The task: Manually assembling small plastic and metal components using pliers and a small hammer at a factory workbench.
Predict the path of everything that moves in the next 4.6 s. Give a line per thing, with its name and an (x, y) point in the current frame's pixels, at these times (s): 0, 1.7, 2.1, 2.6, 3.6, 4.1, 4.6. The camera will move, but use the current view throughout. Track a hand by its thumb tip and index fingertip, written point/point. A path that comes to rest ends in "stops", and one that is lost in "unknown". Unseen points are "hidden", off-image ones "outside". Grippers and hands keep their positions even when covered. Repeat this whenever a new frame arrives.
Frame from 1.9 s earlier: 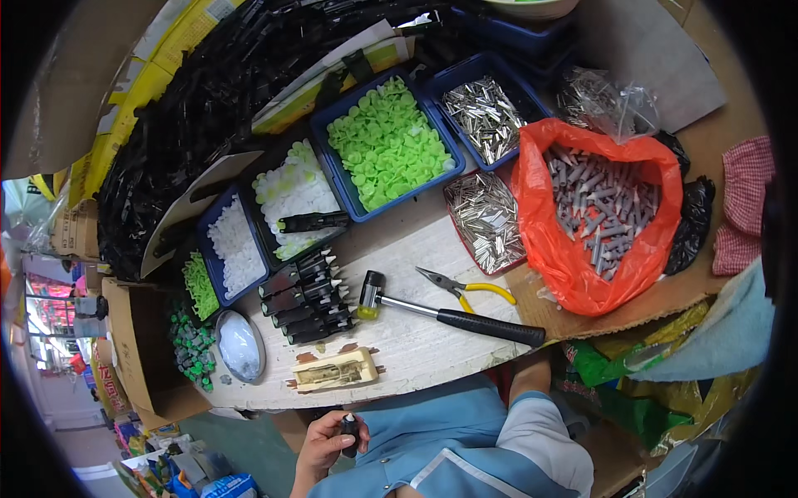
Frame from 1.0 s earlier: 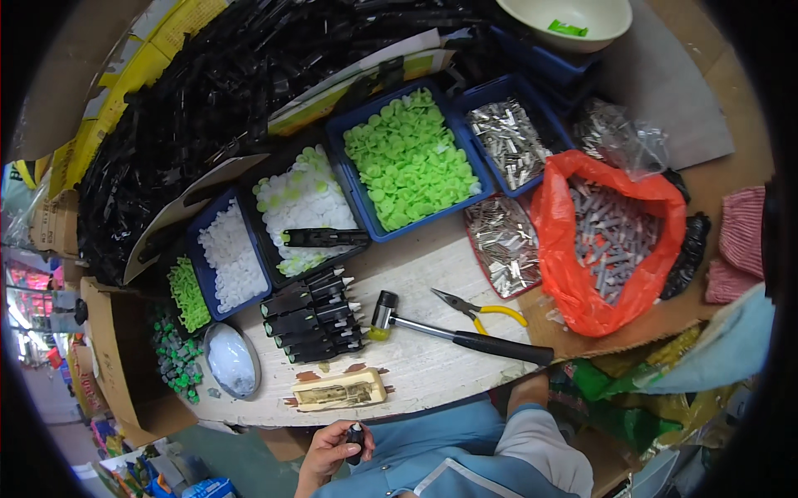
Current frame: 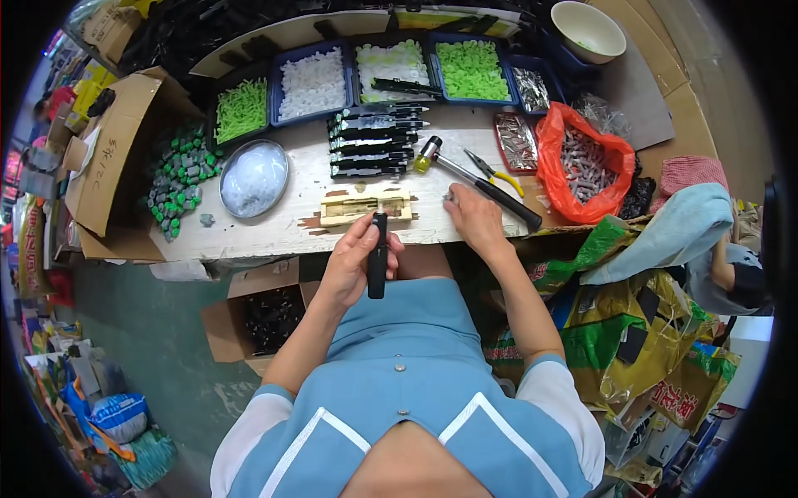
black plastic toy body with white tip: (377, 255) (391, 245) (388, 242) (391, 242) (395, 242) (396, 242) hidden
left hand: (373, 228)/(388, 214) (397, 232)/(409, 223) (394, 231)/(405, 226) (396, 232)/(406, 226) (401, 231)/(413, 226) (401, 233)/(413, 226) unknown
right hand: (448, 204)/(457, 197) (566, 78)/(569, 73) (565, 75)/(571, 75) (563, 77)/(575, 76) (558, 69)/(565, 65) (561, 66)/(563, 59) (566, 89)/(572, 85)

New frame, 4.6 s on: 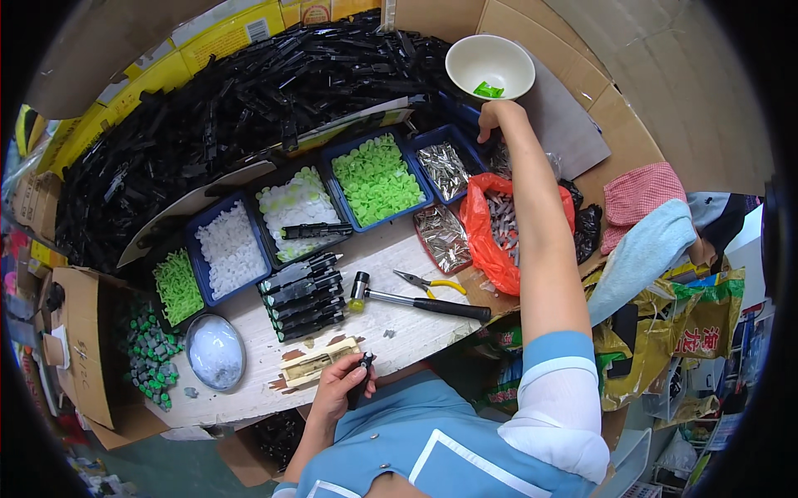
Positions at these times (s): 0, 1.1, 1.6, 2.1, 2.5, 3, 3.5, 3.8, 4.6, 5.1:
right hand: (484, 143)/(489, 131) (483, 136)/(476, 112) (514, 124)/(506, 119) (487, 147)/(481, 135) (477, 153)/(483, 143) (480, 149)/(494, 124) (476, 149)/(497, 119) (477, 150)/(497, 121) (475, 134)/(481, 134) (482, 134)/(479, 130)

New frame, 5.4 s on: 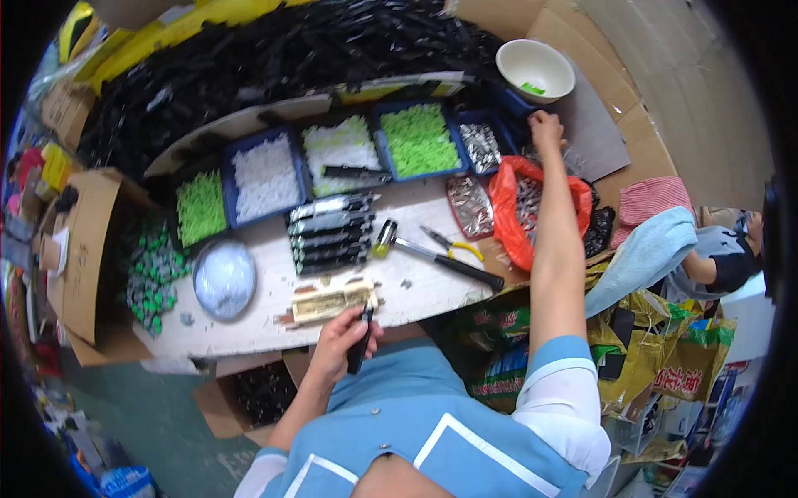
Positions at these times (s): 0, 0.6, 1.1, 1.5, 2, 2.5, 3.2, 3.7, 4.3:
small grey plastic cap: (407, 284) (407, 284) (407, 284) (407, 284) (407, 284) (407, 282) (372, 312) (366, 315) (370, 322)
right hand: (533, 119)/(531, 118) (379, 308)/(380, 306) (381, 322)/(366, 314) (384, 323)/(373, 314) (427, 277)/(424, 271) (412, 280)/(409, 272) (380, 313)/(380, 308) (376, 316)/(376, 310) (379, 321)/(376, 319)

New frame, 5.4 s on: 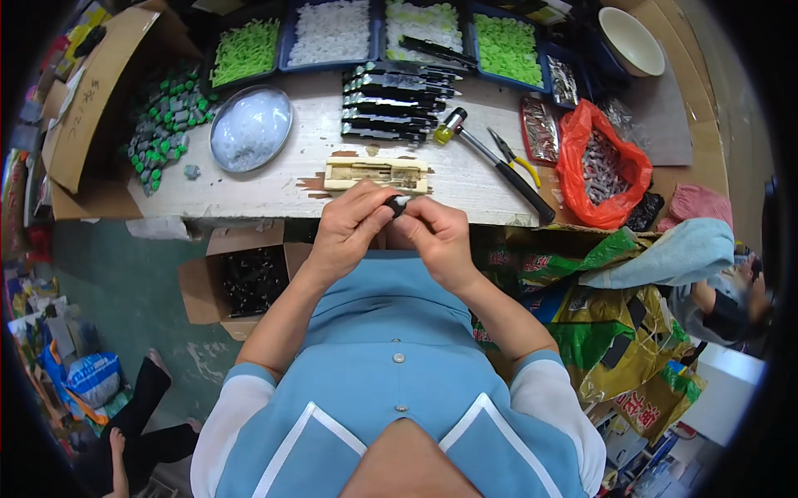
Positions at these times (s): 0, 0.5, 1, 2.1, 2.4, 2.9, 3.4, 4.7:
black plastic toy body with white tip: (393, 209) (377, 231) (376, 233) (358, 216) (360, 217) (358, 217) (353, 233) (359, 222)
yellow-handled pliers: (512, 158) (510, 150) (519, 169) (405, 228) (403, 240) (393, 243) (380, 239) (404, 239)
small grey plastic cap: (403, 202) (394, 189) (390, 194) (369, 198) (369, 198) hidden hidden hidden
left hand: (390, 211)/(396, 192) (372, 189)/(397, 189) (371, 199)/(392, 194) (375, 211)/(365, 176) (361, 206)/(365, 177) (363, 208)/(368, 190) (343, 195)/(363, 199) (359, 216)/(364, 205)
right hand: (397, 219)/(402, 223) (512, 153)/(518, 151) (533, 143)/(520, 137) (398, 247)/(394, 258) (393, 253)/(391, 250) (385, 262)/(394, 262) (375, 263)/(388, 254) (401, 255)/(413, 247)

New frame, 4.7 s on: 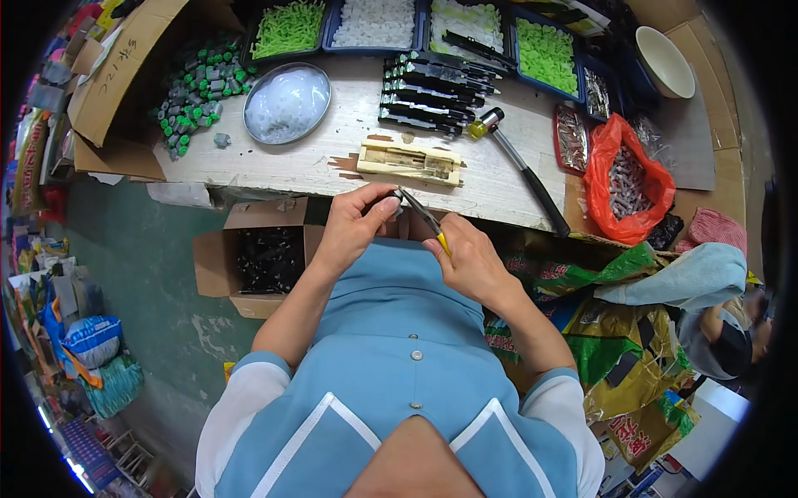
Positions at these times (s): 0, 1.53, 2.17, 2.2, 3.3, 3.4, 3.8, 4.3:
yellow-handled pliers: (435, 228) (541, 204) (558, 183) (561, 182) hidden hidden (564, 187) (564, 187)
grey and green plastic component: hidden hidden (214, 143) (216, 145) (227, 145) (231, 147) (297, 155) (378, 154)
black plastic half shell: (479, 50) (479, 50) (479, 50) (479, 50) (500, 33) (483, 56) (413, 163) (405, 158)
left hand: (392, 200)/(398, 191) (271, 252)/(252, 240) (228, 142)/(217, 136) (229, 144)/(218, 140) (225, 148)/(219, 138) (226, 153)/(220, 142) (281, 156)/(286, 145) (377, 145)/(373, 140)
right hand: (428, 245)/(441, 239) (531, 207)/(542, 204) (557, 191)/(568, 191) (558, 192)/(569, 189) (510, 45)/(502, 30) (501, 79)/(489, 62) (403, 180)/(396, 154) (410, 153)/(405, 142)

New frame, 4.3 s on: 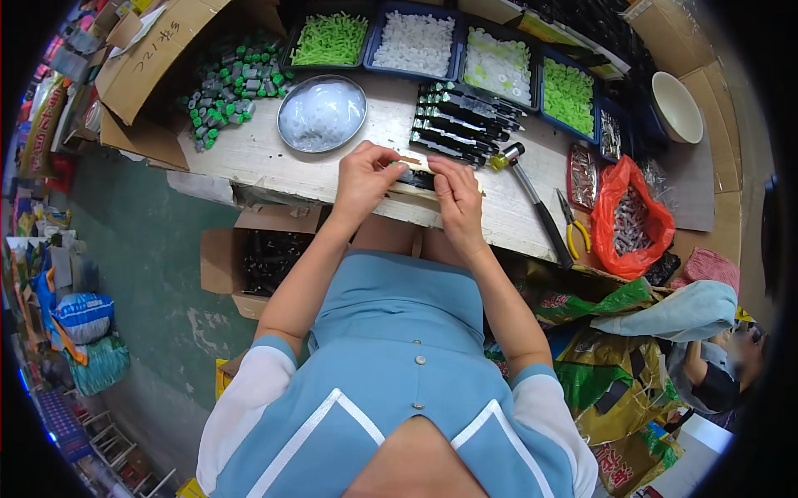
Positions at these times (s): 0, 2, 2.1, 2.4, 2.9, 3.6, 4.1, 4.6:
small white plastic piece: hidden hidden hidden (410, 44) (447, 136) (441, 193) (426, 183) (410, 173)
left hand: (404, 167)/(401, 161) (418, 62)/(414, 52) (417, 61)/(411, 53) (414, 43)/(408, 44) (438, 134)/(448, 126) (438, 197)/(441, 179) (421, 187)/(429, 173) (410, 169)/(413, 158)
right hand: (436, 179)/(432, 167) (584, 176)/(583, 175) (584, 175)/(583, 174) (585, 174)/(587, 173) (537, 169)/(534, 171) (452, 184)/(457, 186) (444, 189)/(448, 179) (439, 179)/(442, 179)

